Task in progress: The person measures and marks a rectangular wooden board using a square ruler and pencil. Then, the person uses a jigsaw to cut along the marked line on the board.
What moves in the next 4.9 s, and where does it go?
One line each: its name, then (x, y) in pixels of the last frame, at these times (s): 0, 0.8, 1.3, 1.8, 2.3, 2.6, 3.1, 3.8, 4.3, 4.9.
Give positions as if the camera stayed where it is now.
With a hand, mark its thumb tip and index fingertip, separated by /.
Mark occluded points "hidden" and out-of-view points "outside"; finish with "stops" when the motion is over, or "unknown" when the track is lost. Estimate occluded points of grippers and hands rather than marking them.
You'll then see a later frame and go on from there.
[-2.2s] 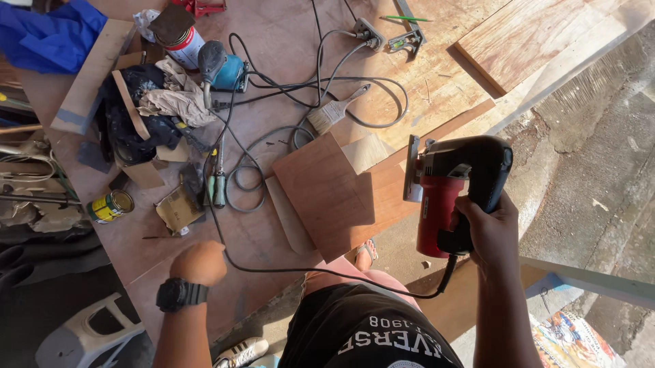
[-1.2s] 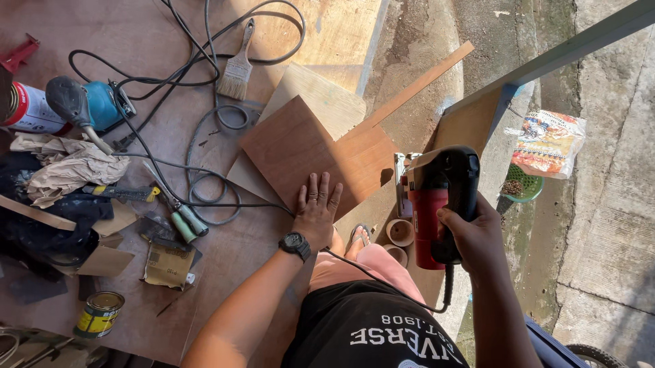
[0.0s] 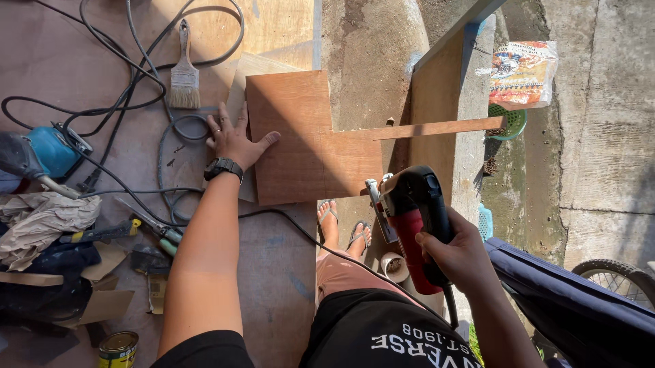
red and black jigsaw: (413, 223) (420, 236) (414, 235) (407, 219) (388, 188) (393, 184) (451, 183) (406, 196) (404, 199) (402, 240)
reddish-brown plywood board with thin strip: (309, 141) (288, 196) (297, 189) (302, 184) (302, 178) (304, 177) (357, 172) (330, 143) (329, 140) (330, 148)
pale plywood board with rounded corner: (244, 118) (222, 206) (224, 211) (212, 210) stops
left hand: (277, 134)/(244, 101) (236, 227)/(204, 222) (238, 221)/(239, 183) (275, 144)/(242, 128) (239, 135)/(238, 132) (228, 161)/(211, 141) (316, 206)/(305, 177) (283, 163)/(275, 141) (311, 149)/(307, 124) (309, 149)/(306, 123)
right hand: (420, 238)/(421, 232) (426, 249)/(426, 240) (420, 245)/(420, 238) (404, 213)/(414, 214) (380, 178)/(390, 178) (384, 177)/(394, 177) (442, 177)/(453, 178) (396, 189)/(408, 181) (399, 188)/(407, 189) (398, 238)/(405, 233)

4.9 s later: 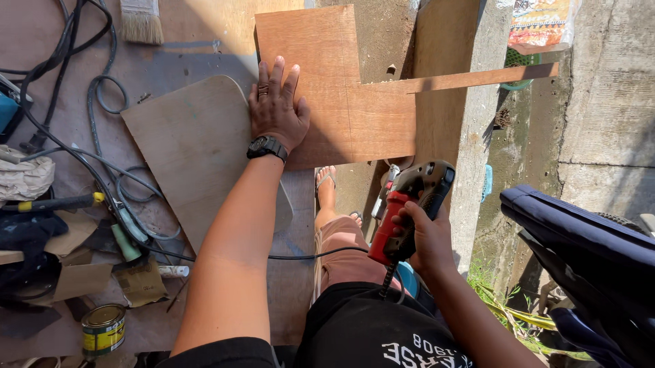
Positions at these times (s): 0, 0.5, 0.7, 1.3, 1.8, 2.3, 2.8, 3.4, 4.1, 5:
red and black jigsaw: (411, 206) (402, 223) (413, 243) (400, 253) (376, 305) (352, 324) (339, 287) (346, 287) (345, 280) (337, 278)
reddish-brown plywood board with thin strip: (330, 98) (332, 103) (341, 114) (339, 169) (321, 176) (318, 172) (315, 168) (316, 172) (313, 167) (314, 173)
left hand: (302, 101)/(297, 68) (325, 108)/(307, 71) (328, 113)/(307, 81) (322, 173)/(305, 136) (310, 186)/(295, 151) (317, 177)/(290, 147) (315, 178)/(295, 142) (312, 182)/(296, 145) stops
right hand: (407, 204)/(415, 198) (398, 223)/(404, 223) (410, 243)/(417, 242) (395, 251)/(403, 238) (372, 303)/(378, 293) (350, 353)/(352, 358) (337, 323)/(341, 328) (341, 313)/(374, 282) (336, 311)/(379, 282) (337, 294)/(370, 268)

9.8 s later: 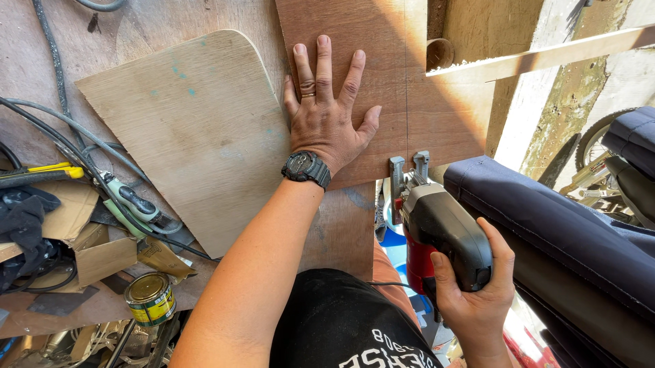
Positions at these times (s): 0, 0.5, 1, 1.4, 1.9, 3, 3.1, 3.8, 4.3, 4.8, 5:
red and black jigsaw: (442, 231) (442, 231) (440, 230) (440, 228) (440, 228) (439, 224) (439, 224) (440, 221) (441, 219) stops
right hand: (436, 255)/(481, 223) (436, 253)/(481, 221) (436, 252)/(483, 219) (437, 250)/(482, 218) (438, 248)/(483, 217) (438, 245)/(484, 213) (439, 244)/(483, 212) (438, 243)/(485, 209) stops

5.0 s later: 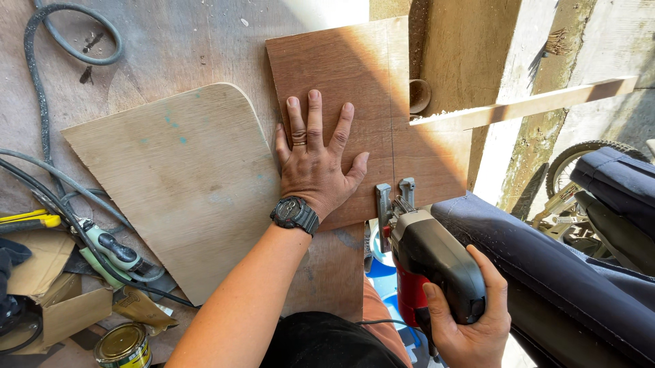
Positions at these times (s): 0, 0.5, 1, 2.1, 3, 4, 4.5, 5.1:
red and black jigsaw: (432, 262) (432, 260) (431, 257) (435, 252) (435, 247) (434, 242) (435, 239) (436, 236)
right hand: (429, 285)/(472, 250) (429, 283)/(472, 248) (429, 280)/(472, 246) (431, 275)/(475, 239) (431, 269)/(474, 234) (431, 263)/(476, 228) (431, 263)/(478, 226) (431, 258)/(477, 224)

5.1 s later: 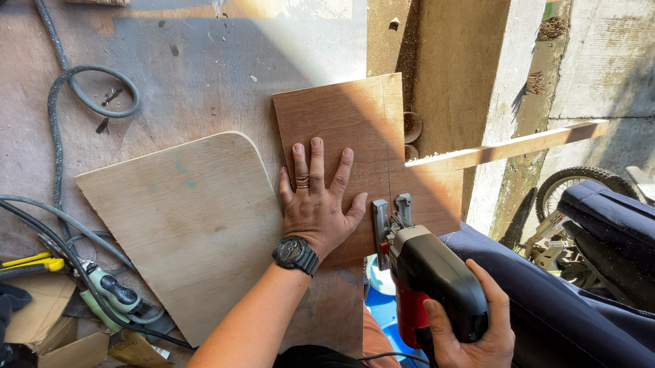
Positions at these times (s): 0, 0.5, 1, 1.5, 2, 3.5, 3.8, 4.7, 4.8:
red and black jigsaw: (432, 277) (432, 275) (432, 272) (432, 271) (432, 270) (434, 258) (434, 256) (432, 251) (432, 250)
right hand: (428, 299)/(471, 265) (428, 296)/(471, 262) (430, 296)/(471, 260) (430, 295)/(472, 257) (429, 291)/(473, 253) (429, 276)/(476, 245) (430, 274)/(476, 242) (433, 270)/(477, 231) (433, 269)/(477, 232)

